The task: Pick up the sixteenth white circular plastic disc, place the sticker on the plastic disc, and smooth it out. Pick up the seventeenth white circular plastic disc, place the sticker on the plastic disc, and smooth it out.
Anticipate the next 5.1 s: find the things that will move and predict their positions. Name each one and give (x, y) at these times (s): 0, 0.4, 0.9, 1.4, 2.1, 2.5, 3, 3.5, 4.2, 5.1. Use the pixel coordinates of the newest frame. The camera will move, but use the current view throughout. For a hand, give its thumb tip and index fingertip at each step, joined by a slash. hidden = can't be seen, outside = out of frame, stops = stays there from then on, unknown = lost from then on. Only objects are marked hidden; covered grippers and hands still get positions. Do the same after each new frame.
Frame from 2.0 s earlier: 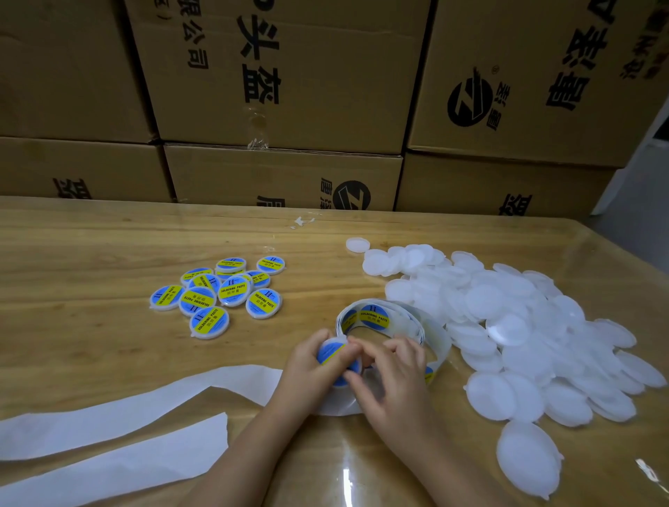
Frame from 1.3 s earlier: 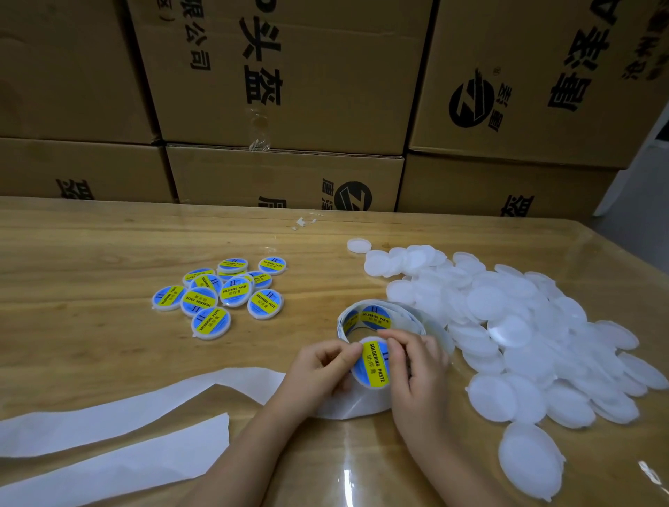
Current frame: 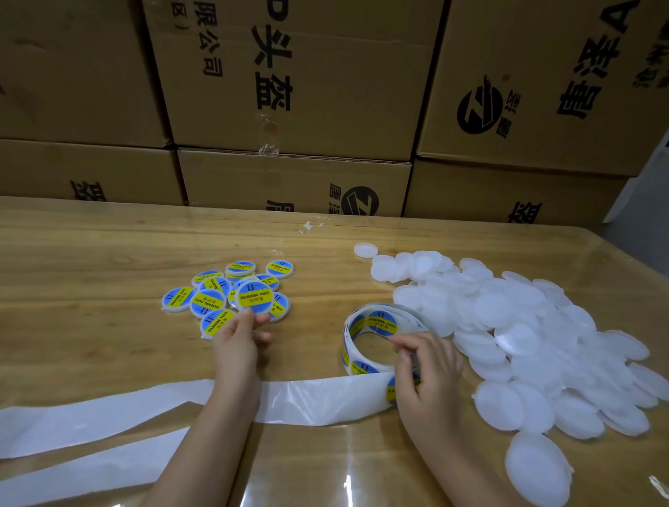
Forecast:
white plastic disc with blue and yellow label: (255, 298) (245, 314) (242, 317) (248, 319) (245, 311) stops
left hand: (247, 308)/(266, 315) (246, 311)/(263, 315) (255, 324)/(270, 325) (255, 327)/(237, 317) (295, 310)/(303, 309) (387, 390)/(380, 360) (362, 376)/(380, 349) (368, 368)/(369, 368) (350, 346)/(357, 362) (351, 345)/(359, 358)
right hand: (407, 350)/(390, 340) (406, 350)/(390, 340) (406, 350)/(389, 340) (408, 350)/(391, 341) (442, 337)/(427, 327) (453, 358)/(449, 338) (449, 355)/(453, 350) (457, 354)/(459, 343) (454, 335)/(468, 309) (392, 345)/(388, 342)

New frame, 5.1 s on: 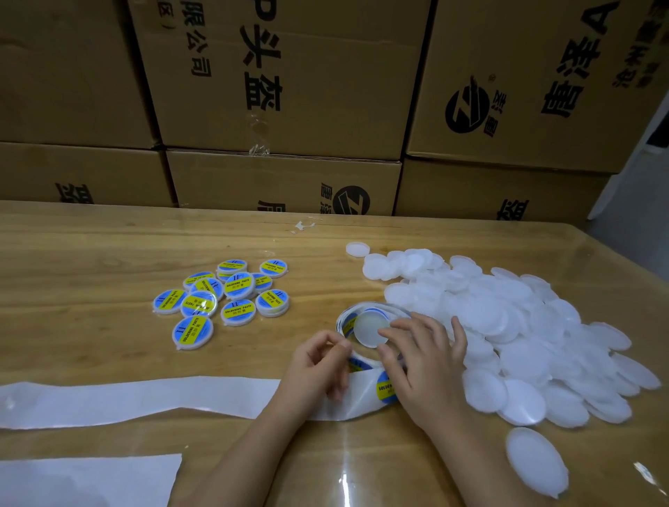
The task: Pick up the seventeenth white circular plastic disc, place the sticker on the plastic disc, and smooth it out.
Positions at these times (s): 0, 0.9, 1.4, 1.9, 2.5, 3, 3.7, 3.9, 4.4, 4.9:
white circular plastic disc: (371, 328) (362, 343) (367, 336) (374, 329) (360, 328) (366, 329) (358, 324) (357, 322) (372, 330) (367, 327)
round blue and yellow sticker: (388, 388) (388, 388) (388, 388) (388, 388) (392, 382) (370, 372) (363, 381) (361, 381) (361, 390) (365, 392)
left hand: (345, 343)/(353, 355) (350, 341)/(353, 344) (349, 341)/(354, 343) (348, 333)/(359, 326) (356, 337)/(355, 349) (360, 338)/(358, 345) (351, 332)/(351, 343) (349, 329)/(354, 341) (366, 339)/(361, 350) (358, 334)/(354, 347)
right hand: (385, 341)/(381, 339) (361, 322)/(373, 339) (360, 341)/(365, 350) (382, 336)/(389, 343) (405, 358)/(391, 352) (378, 352)/(381, 355) (370, 363)/(360, 352) (373, 359)/(363, 358) (369, 362)/(359, 364) (366, 368)/(360, 369)

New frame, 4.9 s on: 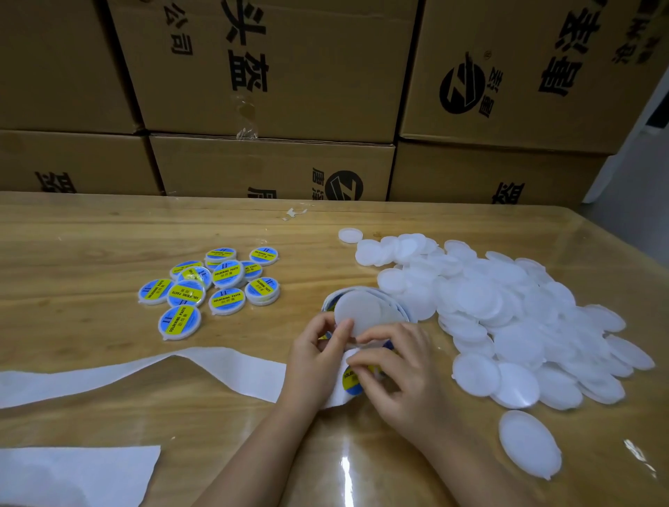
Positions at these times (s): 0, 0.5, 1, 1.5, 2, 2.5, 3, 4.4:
white circular plastic disc: (358, 314) (346, 312) (368, 319) (372, 321) (374, 323) (376, 323) (379, 325) (358, 313)
round blue and yellow sticker: (355, 379) (389, 326) (383, 318) (377, 324) (377, 325) (378, 324) (382, 325) (359, 312)
left hand: (348, 320)/(344, 334) (336, 317)/(340, 333) (360, 329)/(368, 330) (364, 332)/(372, 331) (366, 335)/(374, 333) (367, 338)/(372, 342) (376, 343)/(376, 349) (346, 320)/(358, 332)
right hand: (356, 355)/(350, 356) (397, 327)/(389, 324) (400, 322)/(400, 318) (392, 324)/(392, 321) (390, 325)/(392, 321) (390, 326)/(391, 321) (390, 328)/(391, 324) (372, 337)/(357, 324)

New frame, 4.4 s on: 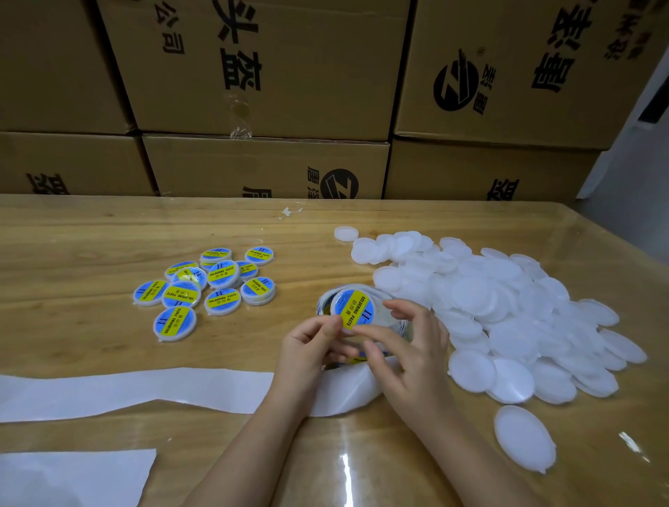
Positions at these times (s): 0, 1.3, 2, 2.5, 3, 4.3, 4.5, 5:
white circular plastic disc: (353, 312) (365, 323) (369, 347) (367, 334) (367, 340) (356, 366) stops
round blue and yellow sticker: (354, 310) (365, 321) (369, 347) (367, 334) (367, 340) (356, 366) stops
left hand: (342, 319)/(353, 331) (346, 320)/(360, 338) (358, 325)/(367, 346) (351, 322)/(366, 334) (358, 334)/(352, 349) (352, 319)/(352, 356) (347, 317)/(348, 361) (351, 324)/(345, 363)
right hand: (368, 335)/(353, 323) (372, 335)/(353, 329) (381, 326)/(360, 318) (385, 329)/(382, 313) (388, 326)/(372, 314) (360, 340)/(360, 343) (349, 349)/(360, 340) (361, 338)/(365, 351)

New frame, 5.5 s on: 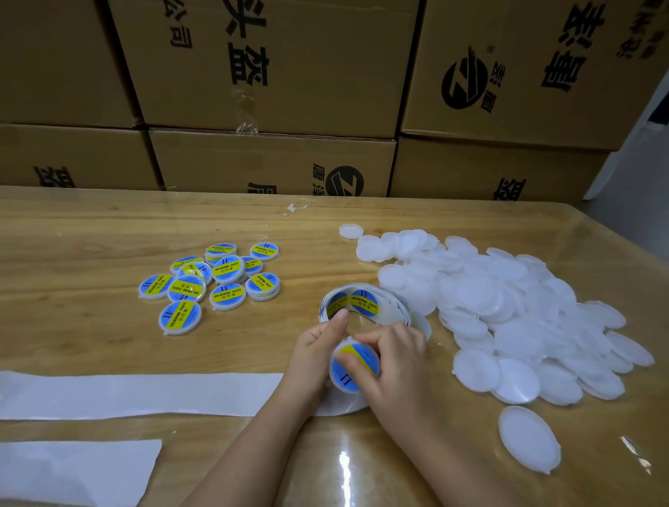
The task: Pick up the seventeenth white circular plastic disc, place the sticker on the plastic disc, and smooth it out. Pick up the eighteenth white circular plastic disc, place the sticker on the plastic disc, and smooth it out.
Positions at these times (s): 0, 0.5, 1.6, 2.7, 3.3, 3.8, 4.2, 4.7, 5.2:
white circular plastic disc: (354, 367) (336, 351) (352, 342) (237, 301) (226, 298) stops
round blue and yellow sticker: (354, 367) (336, 351) (352, 344) (237, 301) (226, 298) stops
white circular plastic disc: hidden hidden hidden hidden hidden hidden hidden (421, 291) (366, 325)
sticker roll with trailing white backing strip: (365, 320) (365, 320) (365, 320) (365, 320) (365, 320) (365, 320) (369, 322) (380, 308) (376, 306)
left hand: (349, 314)/(350, 348) (325, 302)/(344, 324) (333, 305)/(338, 340) (224, 303)/(221, 294) (228, 310)/(222, 294) (333, 312)/(343, 310) (378, 360)/(362, 324) (363, 354)/(367, 307) (359, 330)/(359, 328)
right hand: (342, 349)/(359, 339) (335, 356)/(346, 322) (368, 337)/(356, 316) (391, 327)/(377, 325) (418, 316)/(402, 311) (437, 333)/(428, 324) (446, 332)/(432, 317) (430, 304)/(444, 284) (385, 322)/(379, 306)

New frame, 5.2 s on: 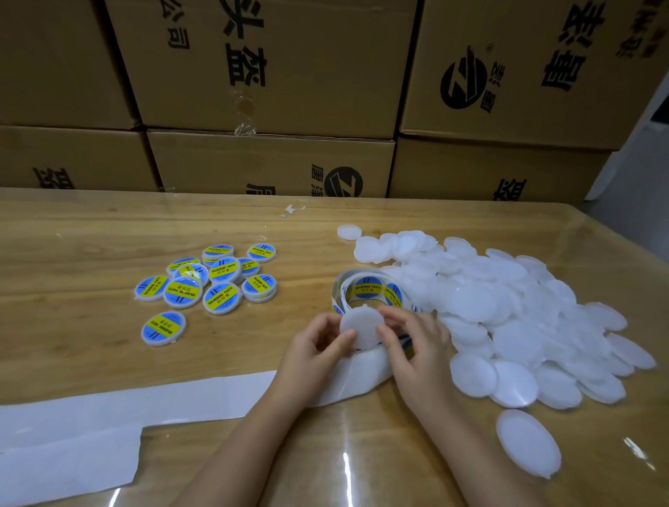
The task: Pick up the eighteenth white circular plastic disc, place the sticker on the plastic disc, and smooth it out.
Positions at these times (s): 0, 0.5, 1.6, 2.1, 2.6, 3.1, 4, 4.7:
white circular plastic disc: (362, 327) (359, 331) (335, 312) (335, 322) (327, 323) (336, 323) (337, 328) (333, 300)
round blue and yellow sticker: (397, 348) (396, 349) (342, 343) (339, 361) (341, 362) (342, 362) (337, 378) (414, 300)
left hand: (355, 332)/(355, 330) (352, 331)/(343, 343) (329, 312)/(316, 329) (328, 325)/(317, 327) (319, 316)/(311, 328) (323, 308)/(322, 329) (326, 316)/(323, 332) (318, 298)/(328, 305)
right hand: (381, 324)/(374, 308) (415, 318)/(401, 328) (375, 337)/(381, 328) (380, 334)/(389, 319) (377, 341)/(378, 328) (359, 347)/(351, 336) (350, 355)/(344, 353) (434, 309)/(437, 301)

